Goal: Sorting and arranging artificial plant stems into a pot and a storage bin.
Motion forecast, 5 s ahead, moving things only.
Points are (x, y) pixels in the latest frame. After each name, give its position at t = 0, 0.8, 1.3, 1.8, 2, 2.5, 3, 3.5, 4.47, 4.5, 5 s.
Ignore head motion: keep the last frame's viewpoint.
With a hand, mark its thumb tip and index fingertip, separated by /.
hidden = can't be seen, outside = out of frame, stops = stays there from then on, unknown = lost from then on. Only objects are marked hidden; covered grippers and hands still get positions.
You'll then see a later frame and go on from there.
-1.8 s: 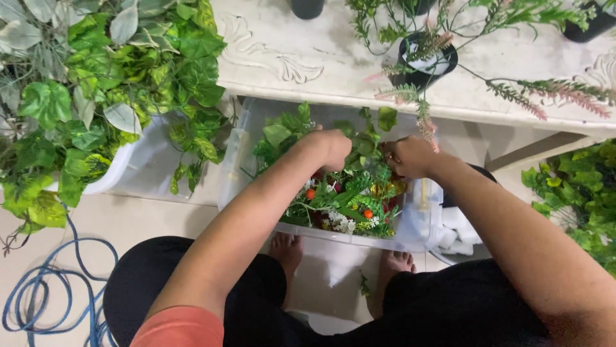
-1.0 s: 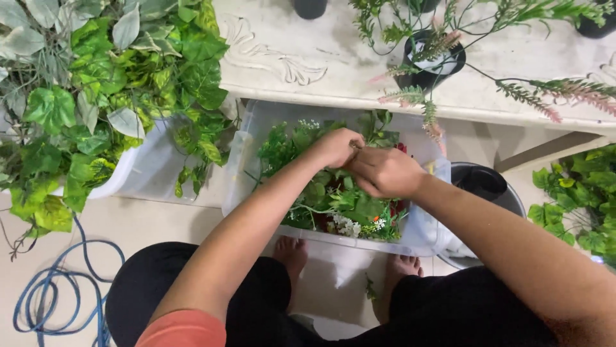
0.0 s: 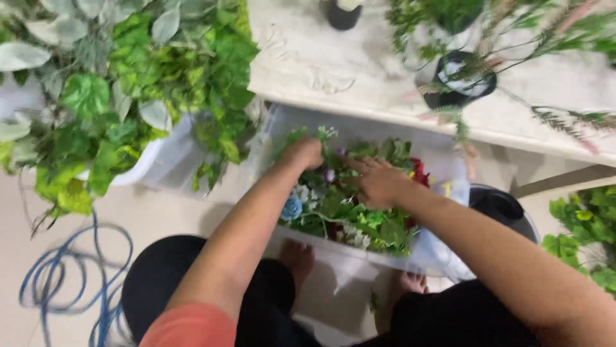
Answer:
green artificial sprig with small white flowers: (302, 143) (309, 147) (344, 143) (351, 137) (348, 135) (337, 145) (342, 151) (329, 134) (351, 137) (352, 139) (324, 97)
artificial stem with broad olive-green leaves: (385, 166) (408, 167) (416, 179) stops
purple artificial flower stem: (335, 166) (335, 166) (344, 172) (354, 161) (364, 156) (360, 151) (357, 153) (353, 155) (340, 155) (339, 154) (323, 154)
left hand: (316, 158)/(313, 160) (318, 164)/(320, 171) (341, 159)/(340, 165) (353, 152)/(354, 149) (359, 149)/(354, 144) (356, 170)/(346, 179) (355, 199)/(346, 189) (354, 166)/(346, 167) (341, 181)/(336, 182) (338, 183)/(332, 183) (327, 140)/(329, 137)
right hand: (358, 193)/(343, 178) (379, 179)/(386, 185) (352, 175)/(352, 166) (341, 177)/(354, 184) (353, 187)/(369, 187) (372, 177)/(375, 166) (382, 162)/(380, 159) (363, 172)/(358, 172) (346, 171)/(354, 185) (346, 173)/(352, 186) (346, 134)/(340, 145)

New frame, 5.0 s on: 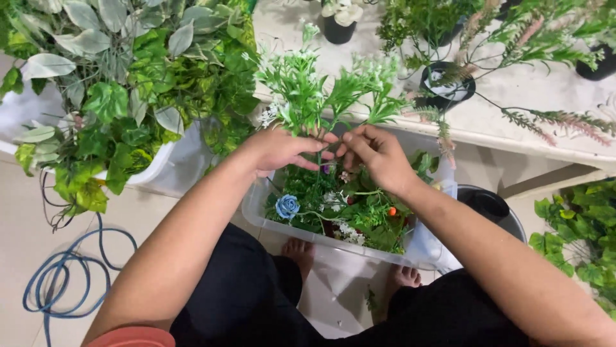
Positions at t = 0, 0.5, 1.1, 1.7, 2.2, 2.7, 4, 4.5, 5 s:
green artificial sprig with small white flowers: (325, 99) (326, 86) (321, 83) (326, 78) (335, 62) (343, 65) (349, 76) (365, 73) (373, 66)
left hand: (329, 140)/(330, 138) (323, 136)/(320, 134) (330, 126)/(314, 137) (332, 113)/(332, 129) (325, 97)/(325, 93) (323, 96)/(316, 100) (320, 108)/(321, 97) (337, 118)/(336, 102) (329, 142)/(334, 110)
right hand: (346, 135)/(341, 145) (362, 123)/(348, 136) (358, 121)/(351, 137) (362, 117)/(361, 134) (365, 112)/(357, 125) (344, 121)/(357, 123) (336, 123)/(346, 131) (352, 107)/(359, 118) (344, 118)/(354, 125)

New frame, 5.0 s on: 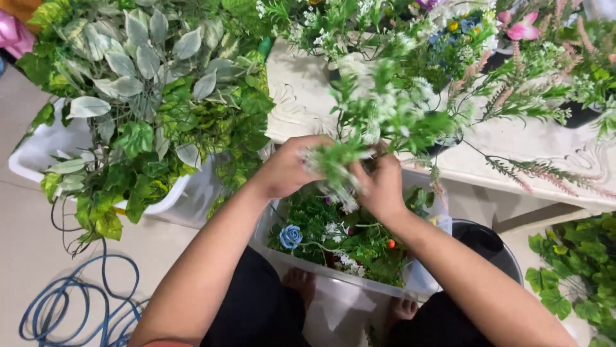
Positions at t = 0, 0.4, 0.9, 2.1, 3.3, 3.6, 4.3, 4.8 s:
green artificial sprig with small white flowers: (375, 118) (376, 87) (369, 64) (371, 79) (348, 117) (347, 113) (350, 115) (352, 119)
left hand: (338, 180)/(342, 154) (344, 157)/(352, 155) (332, 137)/(338, 141) (335, 144)/(339, 144) (329, 135)/(340, 151) (332, 139)/(342, 154) (325, 136)/(320, 151) (329, 142)/(322, 150)
right hand: (349, 158)/(358, 164) (349, 141)/(360, 140) (358, 136)/(346, 134) (352, 151)/(356, 168) (360, 150)/(342, 165) (361, 148)/(343, 169) (342, 167)/(345, 203) (372, 153)/(358, 159)

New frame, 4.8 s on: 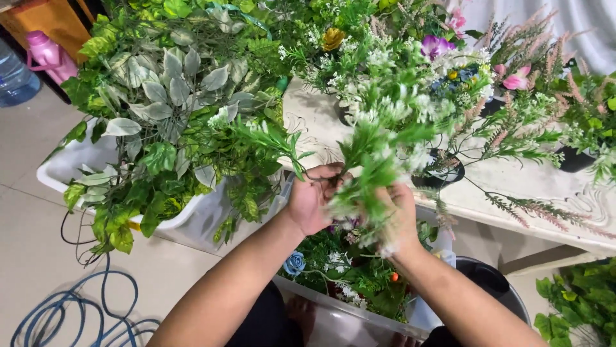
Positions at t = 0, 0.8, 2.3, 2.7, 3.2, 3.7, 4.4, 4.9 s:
green artificial sprig with small white flowers: (361, 149) (360, 117) (355, 123) (342, 100) (336, 102) (336, 96) (364, 106) (369, 109)
left hand: (340, 168)/(333, 175) (360, 174)/(356, 184) (347, 153)/(347, 190) (341, 159)/(358, 166) (340, 163)/(356, 172) (338, 158)/(359, 164) (353, 163)/(362, 175) (357, 165)/(362, 172)
right hand: (379, 180)/(366, 185) (386, 169)/(376, 172) (372, 184)/(366, 203) (389, 167)/(382, 177) (365, 181)/(360, 156) (364, 180)/(357, 153) (376, 151)/(367, 164) (384, 167)/(374, 183)

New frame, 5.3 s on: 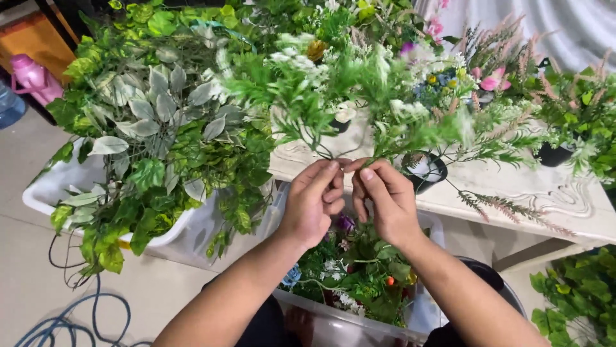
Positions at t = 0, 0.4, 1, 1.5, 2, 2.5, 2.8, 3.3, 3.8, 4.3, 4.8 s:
green artificial sprig with small white flowers: (342, 108) (326, 113) (356, 124) (358, 128) (355, 137) (355, 128) (357, 117) (348, 121) stops
left hand: (331, 165)/(344, 166) (329, 165)/(342, 158) (343, 175)/(348, 175) (347, 171)/(354, 182) (345, 186)/(357, 187) (343, 172)/(354, 176) (343, 172)/(355, 184) (338, 172)/(350, 181) (333, 170)/(342, 183) (333, 165)/(340, 178) (335, 166)/(345, 177)
right hand: (369, 173)/(353, 177) (366, 178)/(368, 149) (363, 173)/(353, 175) (369, 178)/(362, 171) (355, 182)/(361, 191) (383, 169)/(377, 158) (374, 166)/(364, 167) (367, 179)/(354, 186) (346, 192)/(343, 201) (389, 168)/(371, 160) (392, 166)/(372, 160)

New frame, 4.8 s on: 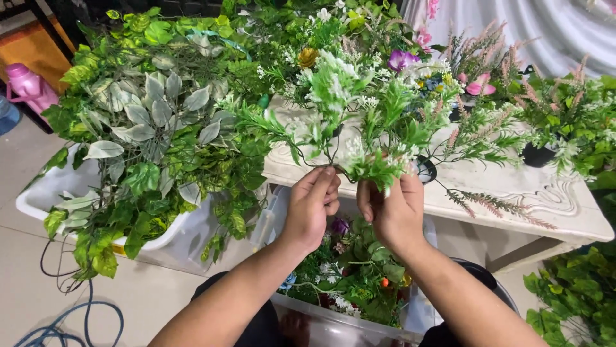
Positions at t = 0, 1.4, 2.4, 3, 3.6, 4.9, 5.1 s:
green artificial sprig with small white flowers: (339, 127) (332, 131) (344, 120) (332, 110) (343, 113) (364, 126) (366, 124)
left hand: (330, 170)/(340, 180) (328, 170)/(333, 182) (334, 172)/(340, 193) (324, 168)/(342, 181) (330, 167)/(343, 180) (348, 180)/(344, 191) (344, 172)/(338, 189)
right hand: (385, 168)/(365, 163) (350, 179)/(349, 165) (359, 178)/(352, 180) (367, 165)/(357, 155) (385, 167)/(372, 172) (391, 163)/(379, 170) (389, 167)/(378, 172)

